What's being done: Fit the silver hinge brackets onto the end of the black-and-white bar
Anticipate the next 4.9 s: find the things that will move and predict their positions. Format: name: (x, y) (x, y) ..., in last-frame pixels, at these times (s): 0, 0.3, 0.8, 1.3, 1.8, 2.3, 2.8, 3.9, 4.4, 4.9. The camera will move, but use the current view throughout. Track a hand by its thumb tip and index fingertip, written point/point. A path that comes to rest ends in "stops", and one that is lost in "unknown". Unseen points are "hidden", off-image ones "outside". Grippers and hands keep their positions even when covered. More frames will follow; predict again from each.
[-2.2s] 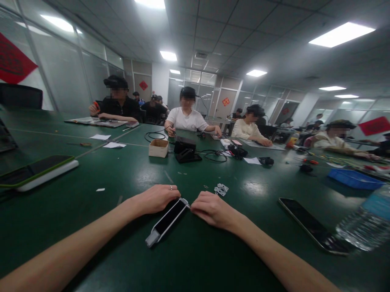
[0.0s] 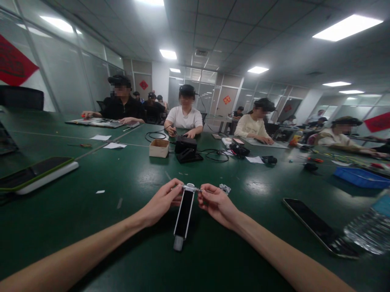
black-and-white bar: (184, 215) (171, 217) (169, 219) (162, 229) (160, 226) (165, 220) (190, 221) (193, 226) stops
left hand: (185, 186)/(185, 191) (182, 184)/(183, 193) (185, 188)/(183, 201) (187, 200)/(184, 210) (185, 198)/(182, 211) (180, 189)/(182, 207) (185, 190)/(185, 200) (182, 204)/(182, 202) stops
right hand: (201, 194)/(201, 193) (193, 202)/(196, 200) (194, 211)/(199, 214) (201, 230)/(195, 234) (199, 229)/(192, 233) (195, 207)/(194, 210) (199, 197)/(197, 197) (212, 201)/(208, 199) (214, 190)/(209, 185) (212, 192)/(209, 190)

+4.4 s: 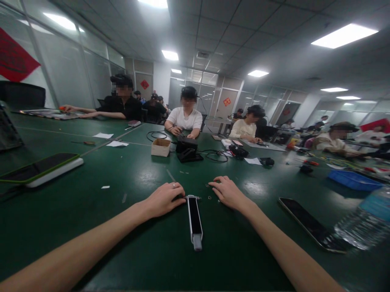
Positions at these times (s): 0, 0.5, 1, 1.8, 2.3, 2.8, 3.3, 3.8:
left hand: (184, 200)/(185, 199) (185, 201)/(185, 199) (183, 201)/(185, 199) (183, 200)/(185, 199) (188, 199)/(187, 195) (185, 199)/(185, 202) (179, 201)/(177, 203) (179, 198)/(179, 200)
right hand: (214, 188)/(209, 183) (212, 190)/(209, 189) (214, 191)/(216, 193) (216, 189)/(217, 191) (203, 191)/(200, 193) (194, 200)/(190, 198) (203, 203)/(201, 201) (202, 201)/(201, 200)

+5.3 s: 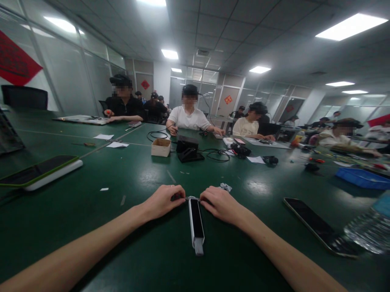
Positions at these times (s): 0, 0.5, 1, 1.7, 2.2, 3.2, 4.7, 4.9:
right hand: (203, 203)/(201, 202) (203, 202)/(200, 202) (201, 203)/(200, 202) (210, 194)/(211, 192) (209, 198)/(207, 198) (209, 198)/(205, 199) (211, 195)/(208, 193) (212, 194)/(210, 192)

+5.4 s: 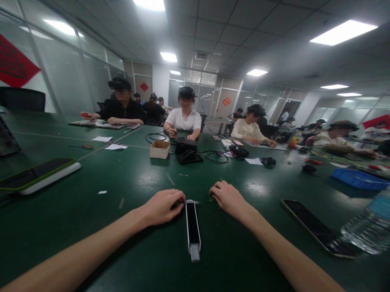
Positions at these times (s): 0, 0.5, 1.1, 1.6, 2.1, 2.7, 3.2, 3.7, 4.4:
silver hinge bracket: hidden hidden hidden (220, 190) (220, 190) (219, 188) (224, 187) (211, 189) (184, 193)
right hand: (215, 195)/(210, 195) (214, 193)/(212, 193) (215, 194)/(211, 195) (224, 193)/(221, 190) (223, 190)/(220, 189) (224, 186)/(220, 187) (226, 185)/(224, 183) (224, 181)/(223, 180) (190, 199)/(186, 194)

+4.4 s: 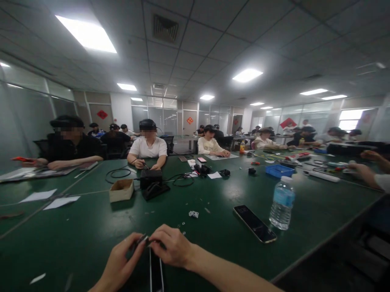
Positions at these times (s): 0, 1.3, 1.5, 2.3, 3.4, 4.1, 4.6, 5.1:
silver hinge bracket: (146, 240) (142, 255) (143, 252) (145, 256) (143, 255) (141, 253) (143, 256) (142, 252)
silver hinge bracket: (194, 214) (194, 214) (194, 214) (192, 216) (171, 237) (166, 240) (166, 245) (166, 245)
left hand: (145, 243)/(145, 243) (143, 247)/(146, 245) (144, 251)/(147, 248) (146, 255)/(147, 252) (145, 255)/(146, 254) stops
right hand: (152, 246)/(149, 241) (171, 239)/(169, 242) (169, 245)/(169, 246) (194, 212)/(194, 212) (169, 242)/(168, 241) (160, 254)/(164, 243) (185, 220)/(184, 220) (184, 226)/(183, 227)

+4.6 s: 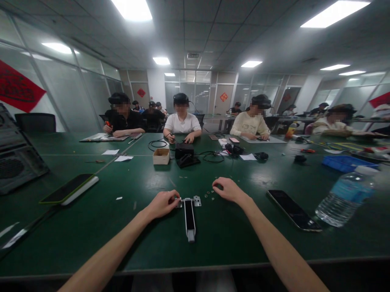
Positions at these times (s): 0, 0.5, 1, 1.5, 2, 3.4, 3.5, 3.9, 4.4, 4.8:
right hand: (214, 188)/(212, 187) (212, 192)/(211, 193) (199, 202)/(196, 200) (215, 191)/(211, 191) (210, 192)/(208, 194) (198, 200)/(194, 200) (198, 200)/(194, 200) (210, 189)/(207, 189) (207, 197)/(207, 198) (199, 198)/(198, 198)

